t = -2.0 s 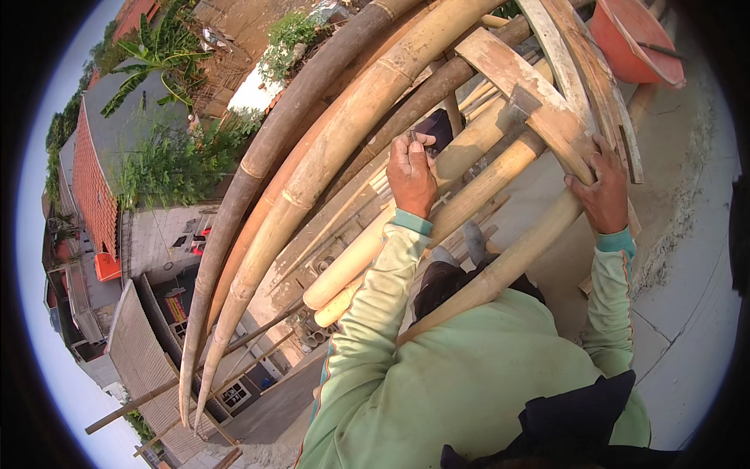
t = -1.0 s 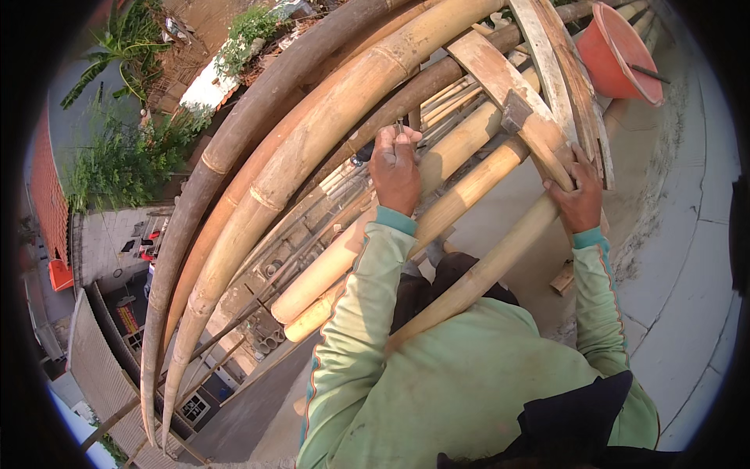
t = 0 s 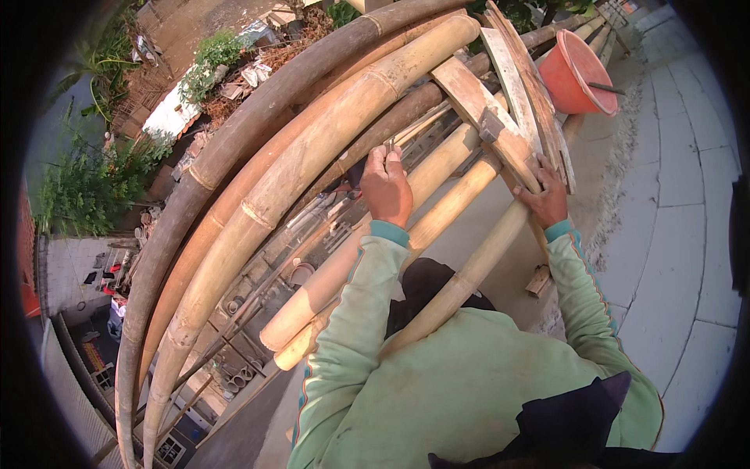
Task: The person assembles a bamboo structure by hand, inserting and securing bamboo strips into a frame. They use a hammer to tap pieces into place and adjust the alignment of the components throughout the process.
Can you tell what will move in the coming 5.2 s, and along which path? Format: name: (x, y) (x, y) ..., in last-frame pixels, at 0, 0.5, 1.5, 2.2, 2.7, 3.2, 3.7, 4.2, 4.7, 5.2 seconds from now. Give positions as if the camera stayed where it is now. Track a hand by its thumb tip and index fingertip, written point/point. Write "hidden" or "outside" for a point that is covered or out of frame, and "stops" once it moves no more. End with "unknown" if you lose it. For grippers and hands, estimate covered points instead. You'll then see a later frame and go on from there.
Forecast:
hatchet with wooden handle: (506, 150) (502, 146) (549, 147) (523, 152) (552, 112) (510, 62) (521, 71) (524, 86) (653, 70) (661, 90)
wide wooden plank: (498, 129) (507, 133) (537, 152) (529, 153) (533, 137) stops
metal nail: (390, 145) (371, 158) (426, 90) (449, 61) (447, 62) (451, 64) (452, 65) (461, 64) stops
left hand: (391, 153)/(396, 151) (368, 156)/(367, 149) (420, 94)/(420, 95) (445, 64)/(444, 61) (444, 65)/(442, 61) (444, 69)/(444, 62) (447, 66)/(443, 63) (498, 112)/(503, 102) (493, 115)/(497, 111) (495, 117)/(498, 113)
right hand: (519, 190)/(529, 174) (517, 187)/(528, 170) (550, 188)/(549, 176) (537, 192)/(535, 182) (548, 160)/(558, 134) (522, 106)/(527, 72) (516, 113)/(526, 88) (518, 119)/(523, 101) (590, 88)/(602, 68) (594, 78)/(604, 56)

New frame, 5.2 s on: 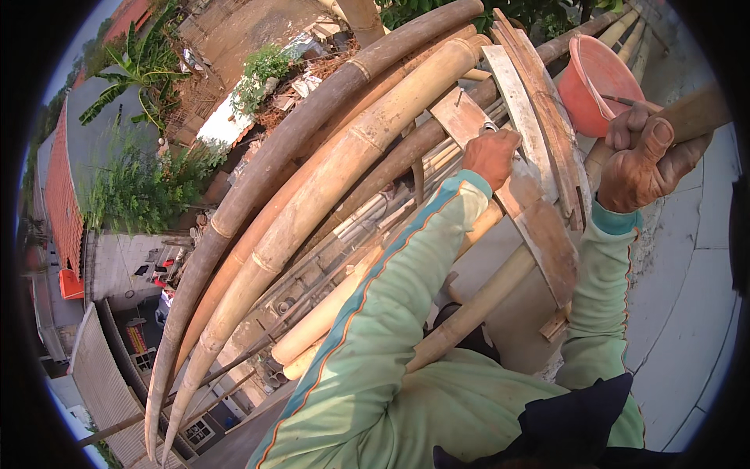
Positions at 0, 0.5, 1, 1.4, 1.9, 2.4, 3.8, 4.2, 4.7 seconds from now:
hatchet with wooden handle: (691, 115) (506, 94) (504, 82) (500, 82) (529, 77) (499, 80) (375, 233) (379, 234) (377, 223)
narrow white plank: (523, 115) (523, 115) (523, 115) (523, 115) (523, 115) (523, 115) (532, 124) (536, 113) (533, 94)
bundle of wooden strips: (553, 115) (553, 115) (553, 115) (553, 115) (553, 115) (553, 115) (543, 97) (539, 92) (553, 105)
left hand: (508, 151)/(512, 146) (510, 151)/(517, 144) (510, 150)/(515, 144) (511, 149)/(514, 145) (515, 155)/(519, 147) (515, 157)/(519, 151) (393, 229)/(394, 235) (402, 232)/(401, 241) (393, 222)/(395, 227)
right hand: (600, 107)/(616, 71) (547, 124)/(544, 91) (541, 109)/(547, 96) (538, 108)/(543, 100) (530, 115)/(541, 109) (524, 116)/(533, 102) (542, 183)/(525, 151) (566, 172)/(549, 146) (559, 160)/(546, 131)

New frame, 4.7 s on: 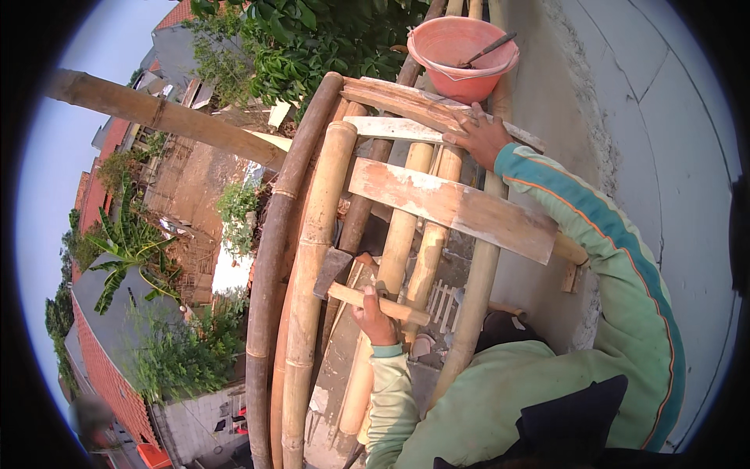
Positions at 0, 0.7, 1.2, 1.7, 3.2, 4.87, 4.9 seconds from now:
hatchet with wooden handle: (357, 295) (363, 293) (365, 295) (359, 296) (362, 297) (422, 261) (421, 262)
wide wooden plank: (455, 204) (455, 204) (455, 204) (455, 204) (439, 202) (449, 211) (449, 211)
bundle of wooden strips: (436, 110) (438, 107) (438, 107) (431, 102) (452, 120) stops
orange plastic bucket: (463, 59) (459, 56) (443, 45) (451, 75) stops
left hand: (368, 288)/(374, 290) (378, 287)/(385, 290) (386, 288)/(388, 296) (381, 288)/(385, 293) (380, 287)/(385, 288) (372, 310)/(377, 304) (374, 308)/(380, 302)
right hand: (472, 147)/(445, 134) (475, 69)/(479, 56) (456, 56)/(458, 38) (472, 122)/(450, 87) (450, 236)/(438, 203) (420, 324)/(424, 298) (420, 322)/(425, 296)

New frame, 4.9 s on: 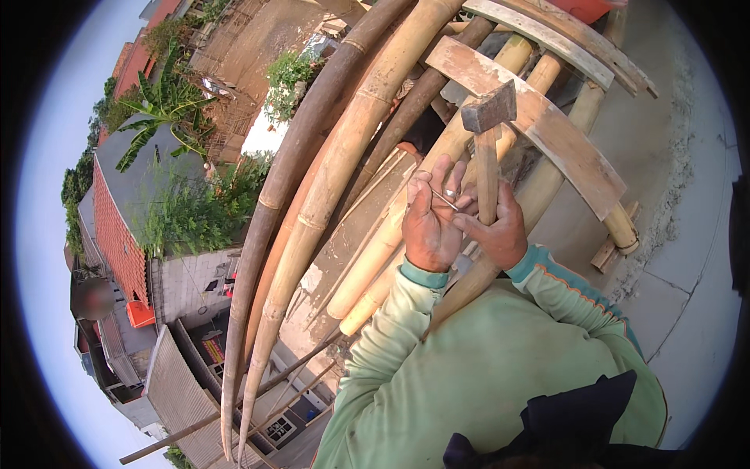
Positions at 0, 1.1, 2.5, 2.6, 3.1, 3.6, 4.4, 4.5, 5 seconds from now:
hatchet with wooden handle: (486, 152) (632, 117) (567, 32) (542, 39) (517, 43) (589, 59) (606, 103) (611, 89) (583, 78)
wide wooden plank: (536, 115) (538, 96) (524, 84) stops
metal nail: (444, 199) (446, 115) (498, 47) (494, 46) (490, 54) (474, 52) (488, 60) stops
left hand: (419, 181)/(428, 176) (454, 117)/(457, 117) (492, 59)/(491, 60) (488, 57)/(488, 57) (486, 58)/(485, 58) (478, 58)/(477, 56) (433, 159)/(429, 139) stops
right hand: (461, 216)/(476, 190) (602, 131)/(609, 131) (566, 80)/(574, 36) (555, 85)/(559, 43) (542, 83)/(538, 42) (584, 98)/(592, 85) (596, 136)/(610, 123) (592, 124)/(602, 116) (577, 117)/(586, 100)

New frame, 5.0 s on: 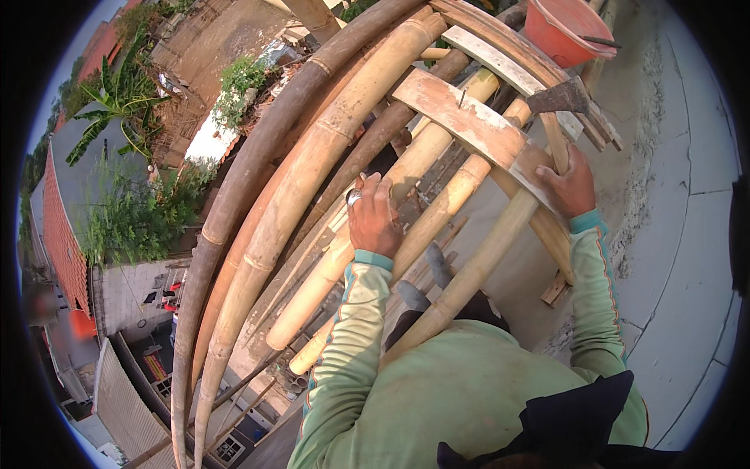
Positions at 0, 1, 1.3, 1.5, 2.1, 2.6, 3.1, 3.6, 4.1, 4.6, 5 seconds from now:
hatchet with wooden handle: (555, 127) (535, 132) (572, 135) (563, 114) (495, 68) (574, 105) (578, 137) (576, 140) (571, 141) (572, 140) (537, 99)
left hand: (388, 201)/(387, 179) (514, 159)/(529, 136) (523, 158)/(528, 143) (525, 161)/(532, 149) (527, 161)/(530, 152) (530, 155)/(539, 133) (533, 149)/(532, 119) (449, 80)/(448, 75) (450, 82)/(447, 82) (457, 85)/(448, 87) (465, 91)/(452, 87)
right hand: (543, 166)/(554, 148) (533, 174)/(548, 159) (549, 169)/(564, 163) (558, 157)/(563, 139) (533, 122)/(535, 79) (557, 140)/(565, 128) (552, 160)/(555, 155) (550, 161)/(551, 159) (549, 161)/(547, 161) (551, 165)/(548, 157) (540, 152)/(555, 112)

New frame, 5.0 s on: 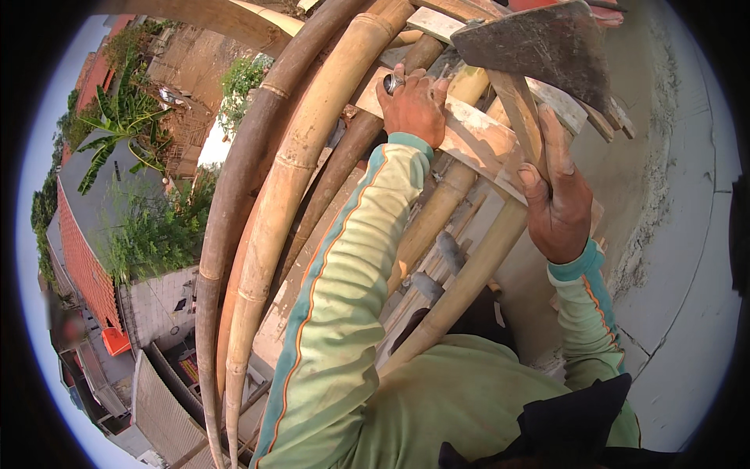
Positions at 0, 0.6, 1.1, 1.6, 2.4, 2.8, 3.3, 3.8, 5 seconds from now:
hatchet with wooden handle: (518, 96) (468, 102) (528, 80) (561, 108) (554, 109) (568, 115) (588, 57) (661, 52) outside
left hand: (441, 83)/(429, 80) (445, 87)/(433, 79) (451, 88)/(426, 67) (398, 215)/(347, 171) (394, 185)/(375, 142) (511, 166)/(518, 136) (523, 158)/(523, 126) (522, 157)/(526, 122) (524, 154)/(528, 119)
right hand: (527, 166)/(542, 113) (513, 148)/(516, 99) (529, 139)/(542, 94) (545, 148)/(561, 118) (539, 150)/(555, 122) (550, 158)/(557, 130) (587, 141)/(612, 81) (620, 117)/(631, 61) (551, 104)/(566, 34)

